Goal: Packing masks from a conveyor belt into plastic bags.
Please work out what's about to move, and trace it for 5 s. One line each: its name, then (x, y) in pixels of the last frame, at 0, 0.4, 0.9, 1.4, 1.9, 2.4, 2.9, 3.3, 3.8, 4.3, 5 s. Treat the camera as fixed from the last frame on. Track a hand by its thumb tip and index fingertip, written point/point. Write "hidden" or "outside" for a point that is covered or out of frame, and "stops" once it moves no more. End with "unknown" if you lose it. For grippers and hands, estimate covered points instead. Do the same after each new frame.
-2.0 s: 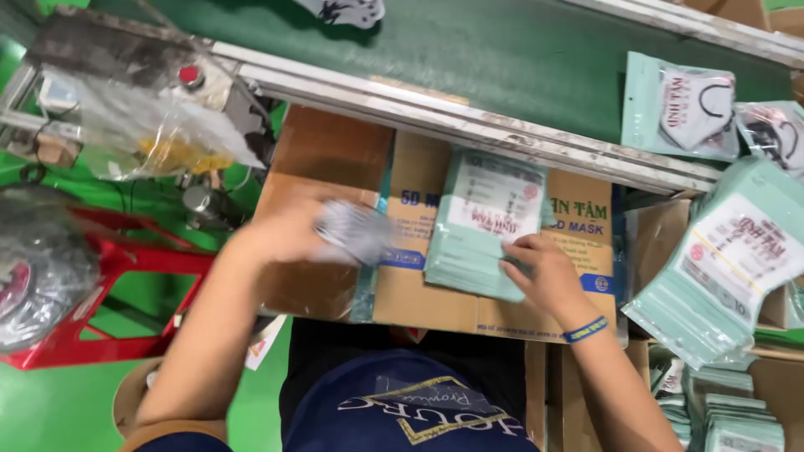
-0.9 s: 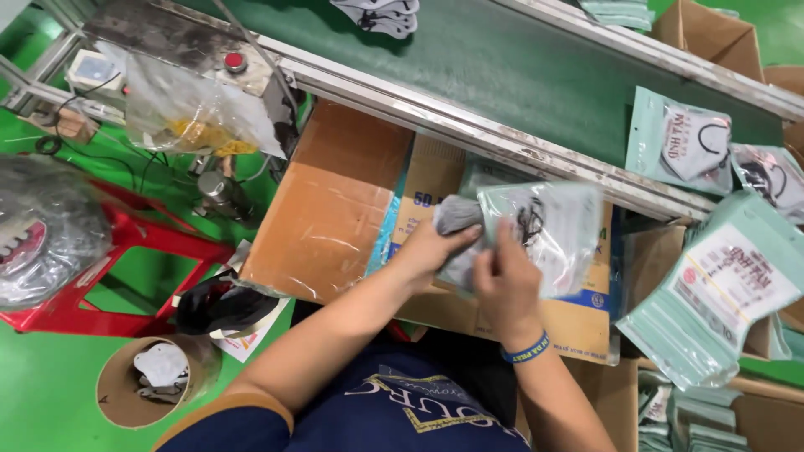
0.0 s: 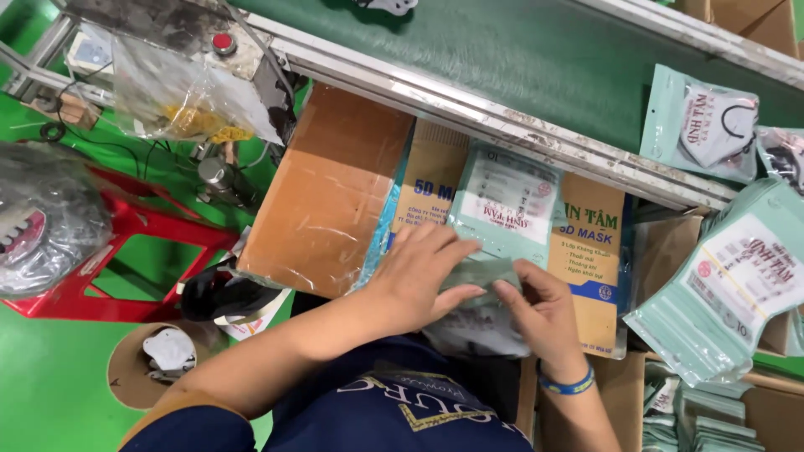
stack of grey masks: (477, 329) (487, 326) (496, 323) (649, 123) stops
mint green plastic bag: (480, 308) (489, 312) (499, 309) (633, 118) stops
stack of grey masks: hidden hidden outside (476, 27) outside (462, 169) (352, 237) (382, 240) (432, 263) (346, 218) (461, 271)
mint green plastic bag: (505, 203) (505, 203) (505, 203) (505, 203) (505, 203) (505, 203) (505, 203) (505, 203) (505, 203) (505, 203) (510, 246)
left hand: (475, 292)/(475, 244) (475, 303)/(469, 274) (476, 285)/(460, 276) (482, 86)/(500, 2) (533, 35)/(535, 23) (439, 242)/(480, 154) (358, 270)/(350, 217) (369, 265)/(359, 226) (393, 302)/(386, 209) (348, 216)/(350, 181) (448, 268)/(461, 256)
right hand: (500, 290)/(497, 278) (518, 290)/(514, 284) (566, 293)/(561, 296) (658, 260)/(659, 250) (542, 169)/(567, 140) (452, 200)/(464, 173) (378, 260)/(377, 232) (377, 266)/(381, 233) (392, 301)/(384, 288) (501, 268)/(498, 252) (515, 253)/(498, 244)

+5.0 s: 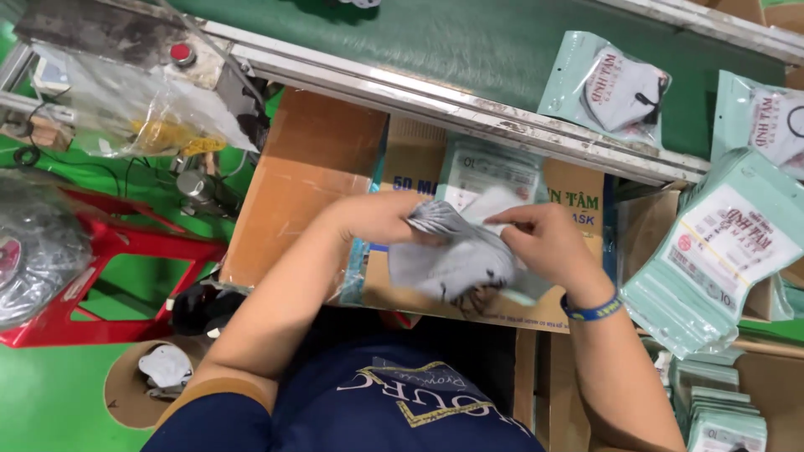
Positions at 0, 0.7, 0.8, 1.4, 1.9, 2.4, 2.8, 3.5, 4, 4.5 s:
stack of grey masks: (452, 255) (492, 258) (464, 318) (475, 325) (483, 315) (636, 184) (760, 98) stops
mint green plastic bag: (500, 226) (469, 260) (450, 311) (476, 311) (484, 296) (640, 152) (752, 92) stops
stack of grey masks: hidden hidden hidden hidden outside outside outside (433, 154) (348, 241) (357, 256)
left hand: (441, 253)/(454, 240) (463, 285)/(481, 266) (484, 334)/(499, 319) (456, 301)/(457, 289) (460, 277)/(443, 263) (566, 119)/(560, 102) (343, 37)/outside (404, 159)/(390, 24) (352, 265)/(336, 193) (355, 258)/(353, 227)
right hand: (509, 234)/(491, 225) (432, 322)/(424, 304) (461, 309)/(478, 244) (490, 295)/(490, 293) (534, 273)/(531, 271) (666, 137)/(675, 154) (681, 129)/(690, 116) (445, 180)/(444, 170) (367, 259)/(370, 228) (386, 264)/(385, 208)

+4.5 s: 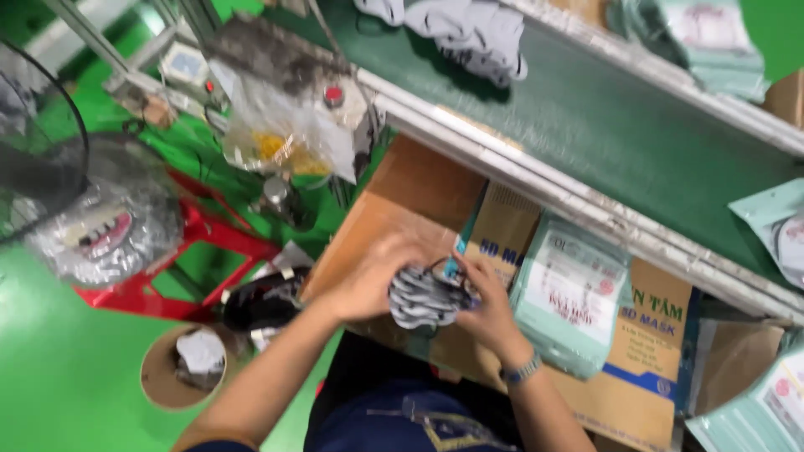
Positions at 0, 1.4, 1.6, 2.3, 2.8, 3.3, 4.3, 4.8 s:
stack of grey masks: (430, 295) (446, 278) (512, 391) (547, 363) (572, 348) (564, 412) (770, 228) (770, 228)
mint green plastic bag: (569, 293) (569, 293) (569, 293) (576, 323) (556, 346) (567, 393) (753, 226) (753, 226)
stack of grey masks: hidden hidden hidden hidden hidden hidden (451, 36) (560, 121)
left hand: (417, 294)/(425, 264) (422, 286)/(434, 240) (478, 380)/(509, 349) (507, 347)/(522, 334) (528, 364)/(538, 353) (542, 376)/(548, 328) (455, 60)/(493, 31) (541, 138)/(558, 61)
right hand: (442, 306)/(453, 252) (557, 342)/(557, 319) (541, 349)/(544, 320) (583, 339)/(568, 319) (507, 377)/(516, 336) (561, 371)/(563, 368) (687, 368)/(681, 359) (521, 241)/(591, 191)

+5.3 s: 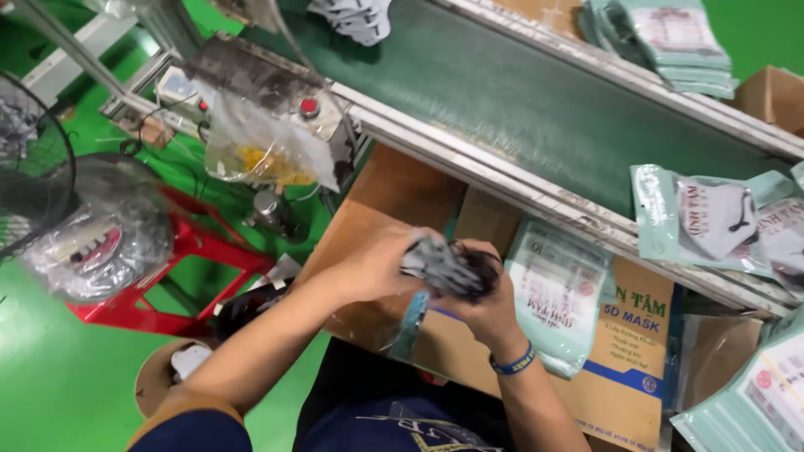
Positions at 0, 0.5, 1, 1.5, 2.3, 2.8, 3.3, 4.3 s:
stack of grey masks: (446, 267) (413, 289) (417, 276) (467, 271) (492, 410) (506, 346) (526, 323) (508, 412)
mint green plastic bag: (555, 295) (555, 295) (555, 295) (555, 295) (555, 295) (554, 310) (542, 324) (518, 400)
left hand: (424, 292)/(443, 242) (402, 294)/(407, 252) (411, 302)/(409, 239) (423, 331)/(430, 236) (465, 396)/(474, 386) (483, 341)/(493, 331) (486, 325)/(503, 323) (500, 382)/(508, 362)
right hand: (432, 304)/(457, 250) (415, 306)/(427, 270) (419, 304)/(437, 254) (447, 303)/(457, 273) (534, 344)/(538, 326) (558, 340)/(540, 320) (496, 345)/(511, 305) (521, 384)/(520, 373)

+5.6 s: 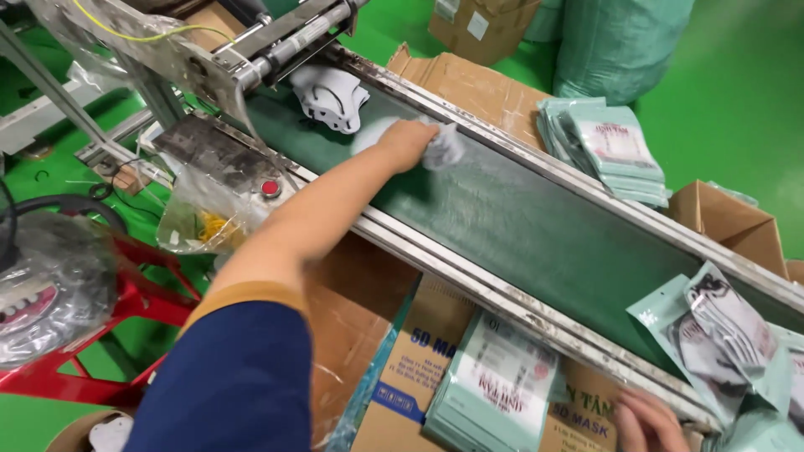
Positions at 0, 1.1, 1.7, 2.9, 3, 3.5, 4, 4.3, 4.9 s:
stack of grey masks: (412, 142) (372, 348) (393, 371) outside outside (447, 369) (478, 432) outside outside
mint green plastic bag: (494, 383) (494, 383) (494, 383) (506, 364) (522, 364) (525, 412) (458, 436) outside outside
left hand: (427, 148)/(435, 133) (353, 377)/(366, 323) (360, 393)/(363, 339) outside/(451, 446) outside/(460, 433) (446, 376)/(454, 362) (443, 424)/(460, 416) outside (442, 451)/(441, 441)

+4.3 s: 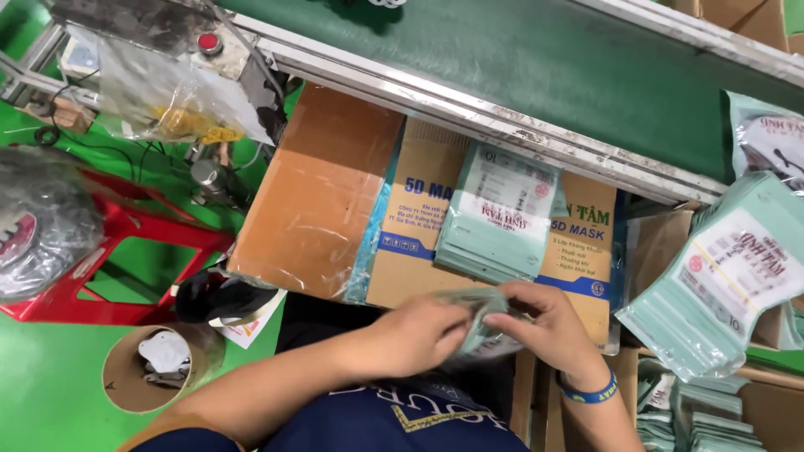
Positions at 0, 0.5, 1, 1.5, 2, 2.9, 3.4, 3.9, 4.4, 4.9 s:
stack of grey masks: (480, 333) (471, 324) (651, 151) (671, 92) stops
mint green plastic bag: (471, 324) (472, 310) (644, 131) (654, 92) stops
stack of grey masks: hidden hidden outside outside (463, 115) (365, 255) (391, 248) (461, 325) (459, 327) (472, 300)
mint green plastic bag: (499, 211) (499, 211) (499, 211) (499, 211) (499, 211) (499, 211) (499, 211) (499, 211) (499, 211) (513, 224)
left hand: (466, 344)/(472, 331) (457, 291)/(453, 282) (598, 82)/(573, 95) (349, 22)/outside (475, 154)/(470, 92) (374, 264)/(365, 216) (380, 279)/(382, 241) (442, 322)/(448, 296) (451, 310)/(461, 298) (457, 301)/(473, 287)
right hand: (488, 319)/(487, 303) (494, 296)/(498, 291) (705, 217)/(706, 212) (601, 257)/(603, 255) (437, 178)/(473, 131) (378, 259)/(385, 224) (385, 289)/(389, 250) (487, 263)/(487, 247) (499, 244)/(496, 225) (530, 237)/(510, 228)

